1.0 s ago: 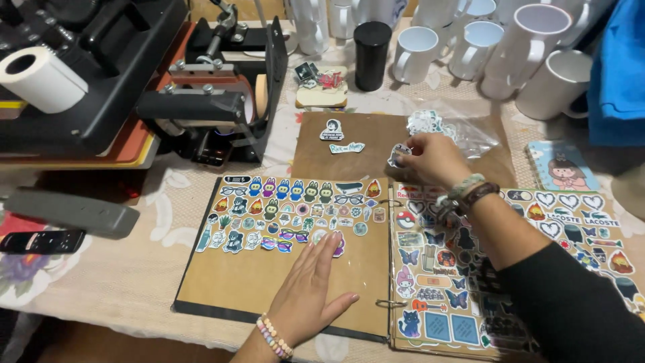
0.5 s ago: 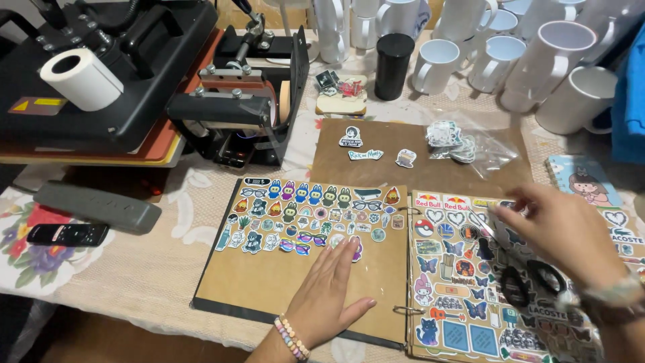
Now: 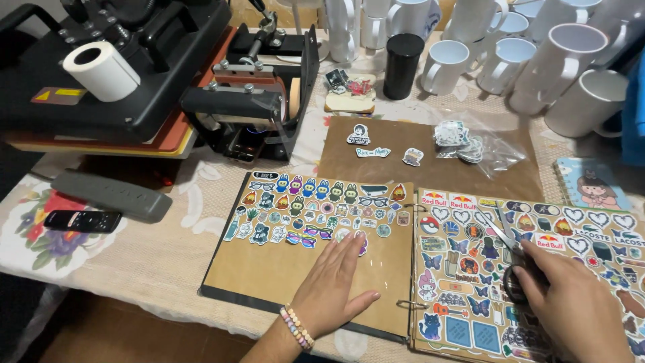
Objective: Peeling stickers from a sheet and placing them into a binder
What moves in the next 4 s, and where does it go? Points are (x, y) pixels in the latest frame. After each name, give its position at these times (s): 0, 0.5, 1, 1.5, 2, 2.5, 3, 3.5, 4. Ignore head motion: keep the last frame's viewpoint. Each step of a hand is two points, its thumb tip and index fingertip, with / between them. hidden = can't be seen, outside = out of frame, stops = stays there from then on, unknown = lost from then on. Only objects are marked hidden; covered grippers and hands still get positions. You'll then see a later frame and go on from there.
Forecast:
black-handled scissors: (514, 252) (520, 253) (539, 245) (610, 283) outside outside (640, 187) (617, 180) (621, 182)
left hand: (378, 295)/(364, 238) (364, 288)/(326, 230) (349, 285)/(321, 224) (330, 292)/(297, 242) (408, 315)/(417, 267) (421, 308)/(415, 254) (430, 233)/(414, 180) (427, 233)/(410, 178) outside/(548, 302)
right hand: (521, 275)/(525, 245) (525, 286)/(534, 234) (545, 279)/(559, 232) (587, 276)/(614, 237) outside outside outside/(632, 183) (641, 201)/(635, 181) outside

